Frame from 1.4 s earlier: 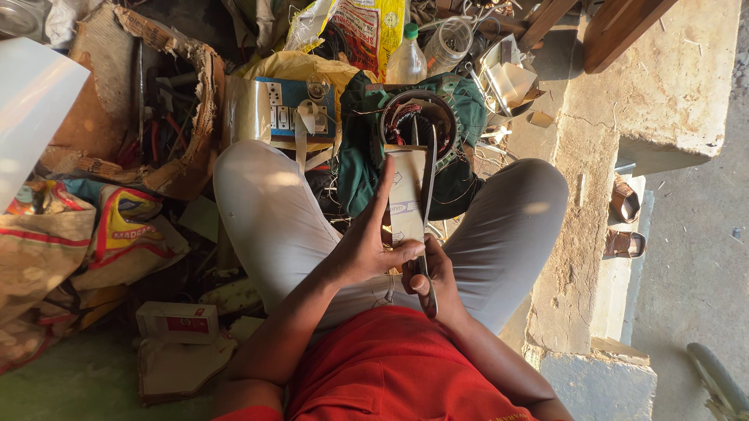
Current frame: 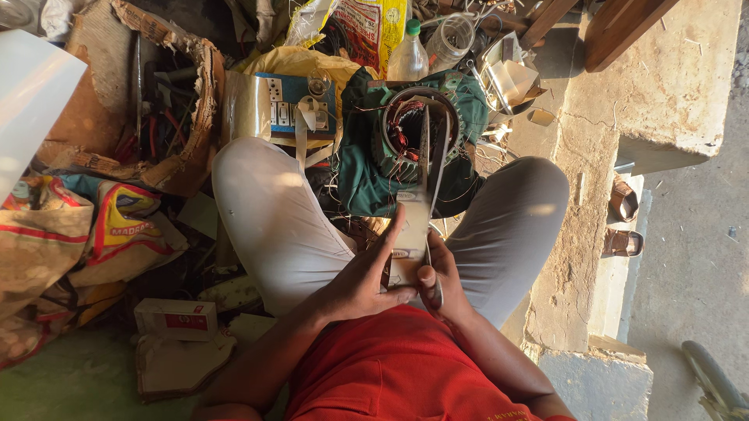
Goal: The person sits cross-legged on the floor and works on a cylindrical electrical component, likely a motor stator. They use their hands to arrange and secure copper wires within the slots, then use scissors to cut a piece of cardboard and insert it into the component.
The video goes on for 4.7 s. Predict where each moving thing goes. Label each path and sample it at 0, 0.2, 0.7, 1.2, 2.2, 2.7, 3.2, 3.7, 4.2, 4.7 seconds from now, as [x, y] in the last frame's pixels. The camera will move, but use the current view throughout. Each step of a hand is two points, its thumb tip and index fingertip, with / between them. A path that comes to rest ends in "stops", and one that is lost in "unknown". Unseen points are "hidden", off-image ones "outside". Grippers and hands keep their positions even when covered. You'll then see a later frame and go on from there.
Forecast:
large metal scissors: [427, 210] [456, 184] [459, 177] [480, 168] [480, 160] [466, 171] [461, 152] [426, 205] stops
printed cardboard strip: [408, 237] [400, 248] [384, 250] [392, 179] [395, 168] [395, 177] [392, 124] [391, 108] [395, 113] [402, 125]
left hand: [415, 300]/[401, 210] [401, 299]/[403, 220] [375, 291]/[395, 285] [358, 172]/[337, 168] [411, 219]/[402, 179] [401, 208]/[394, 176] [406, 187]/[390, 120] [405, 179]/[384, 104] [405, 183]/[391, 107] [409, 194]/[398, 120]
right hand: [433, 275]/[409, 225] [432, 257]/[427, 223] [413, 241]/[446, 210] [419, 225]/[446, 208] [428, 213]/[443, 199] [413, 219]/[437, 203] [425, 215]/[439, 167] [421, 262]/[412, 200] stops

